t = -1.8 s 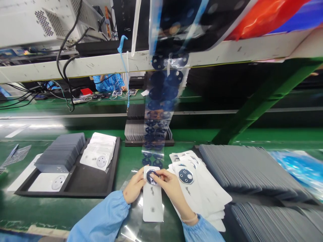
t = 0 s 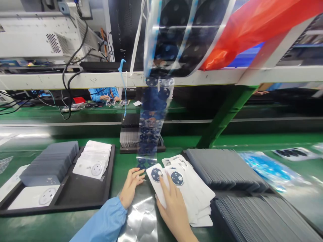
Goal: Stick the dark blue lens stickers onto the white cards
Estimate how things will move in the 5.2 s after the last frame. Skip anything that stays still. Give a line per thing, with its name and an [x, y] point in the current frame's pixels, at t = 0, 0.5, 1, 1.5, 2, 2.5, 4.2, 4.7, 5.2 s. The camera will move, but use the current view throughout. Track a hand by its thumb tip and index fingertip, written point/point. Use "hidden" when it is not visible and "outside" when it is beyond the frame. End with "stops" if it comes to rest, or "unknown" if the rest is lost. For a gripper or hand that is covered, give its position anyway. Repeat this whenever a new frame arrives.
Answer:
white phone back card: [160, 186] [176, 186] [184, 178] [192, 177] [196, 178] stops
white phone back card: [90, 165] [90, 165] [90, 165] [90, 165] [90, 165] [90, 165] hidden hidden outside
dark blue lens sticker: [157, 175] [169, 174] [173, 164] [185, 163] [184, 162] [189, 165] stops
clear film strip of lens stickers: [149, 136] [149, 136] [149, 136] [149, 136] [149, 136] [149, 139] [149, 147] [152, 145] [154, 143]
left hand: [139, 173]/[139, 170] [138, 173]/[141, 171] [137, 171]/[141, 170] [125, 165]/[129, 164] [99, 169]/[99, 158] [100, 170]/[95, 159] unknown
right hand: [162, 194]/[159, 176] [174, 188]/[175, 174] [175, 182]/[177, 165] [176, 168]/[189, 166] [180, 169]/[175, 159] [143, 178]/[145, 163] [140, 198]/[142, 179] [139, 202]/[141, 182] [141, 198]/[143, 179]

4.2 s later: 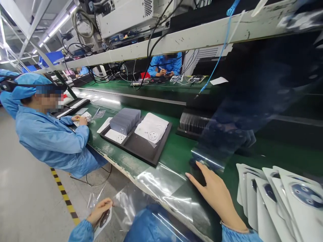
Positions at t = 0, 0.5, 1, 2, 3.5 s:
white phone back card: hidden hidden [104, 202] [180, 176] [181, 158]
clear film strip of lens stickers: [222, 134] [231, 133] [238, 131] [243, 129] [238, 119]
right hand: [189, 175]/[196, 162] [185, 178]/[192, 164] [189, 176]/[195, 163] [200, 166]/[215, 161] [192, 165]/[206, 146]

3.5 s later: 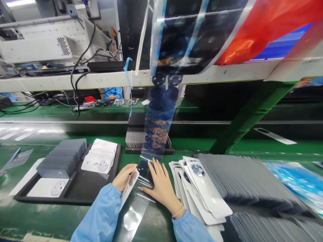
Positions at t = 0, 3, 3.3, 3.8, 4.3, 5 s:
white phone back card: [128, 190] [135, 197] [136, 196] [147, 189] [151, 189] [148, 195]
dark blue lens sticker: hidden [159, 170] [152, 174] [154, 179] stops
left hand: [138, 165]/[138, 166] [141, 170]/[143, 168] [132, 163]/[134, 168] [140, 169]/[142, 169] [146, 173]/[149, 171] [147, 177]/[152, 172]
right hand: [144, 186]/[148, 163] [161, 175]/[164, 173] [158, 183]/[155, 169] [152, 174]/[165, 159] [158, 174]/[159, 173] [153, 176]/[156, 175]

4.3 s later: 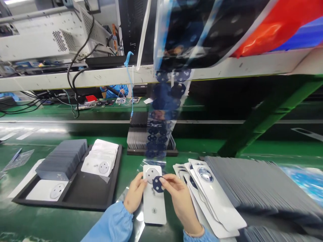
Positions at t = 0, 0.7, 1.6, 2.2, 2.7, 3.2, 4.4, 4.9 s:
white phone back card: [154, 195] [151, 201] [150, 201] [150, 202] [150, 202] [150, 203] [150, 186] [205, 188]
dark blue lens sticker: [158, 184] [156, 184] [156, 185] [156, 185] [156, 185] [155, 186] [149, 178] [197, 173]
left hand: [149, 178]/[152, 174] [149, 181]/[155, 175] [149, 181]/[156, 178] [150, 181]/[156, 177] [151, 181]/[156, 178] [151, 180]/[157, 179] [150, 183]/[144, 178] [138, 170]/[133, 165]

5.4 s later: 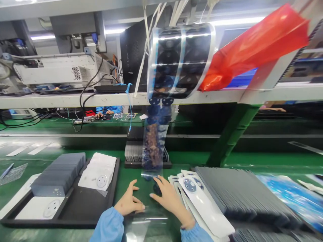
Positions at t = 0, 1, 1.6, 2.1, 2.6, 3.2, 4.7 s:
clear film strip of lens stickers: [153, 151] [152, 151] [148, 142] [153, 145] [157, 149] [161, 154] [161, 151]
right hand: [155, 193]/[154, 178] [148, 189]/[153, 174] [147, 183]/[149, 170] unknown

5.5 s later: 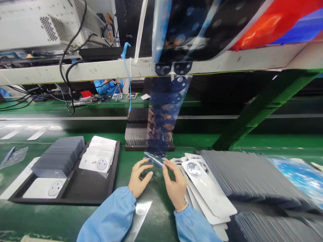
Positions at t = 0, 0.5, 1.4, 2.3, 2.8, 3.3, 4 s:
white phone back card: [96, 159] [96, 159] [94, 160] [157, 188] [151, 191] stops
dark blue lens sticker: [158, 173] [151, 174] [150, 172] [154, 172] [153, 175] stops
left hand: [151, 172]/[153, 167] [144, 173]/[152, 173] [103, 161]/[100, 156] [149, 171]/[150, 170] stops
right hand: [166, 168]/[164, 163] [152, 176]/[151, 170] [153, 173]/[154, 173] [155, 170]/[158, 172] stops

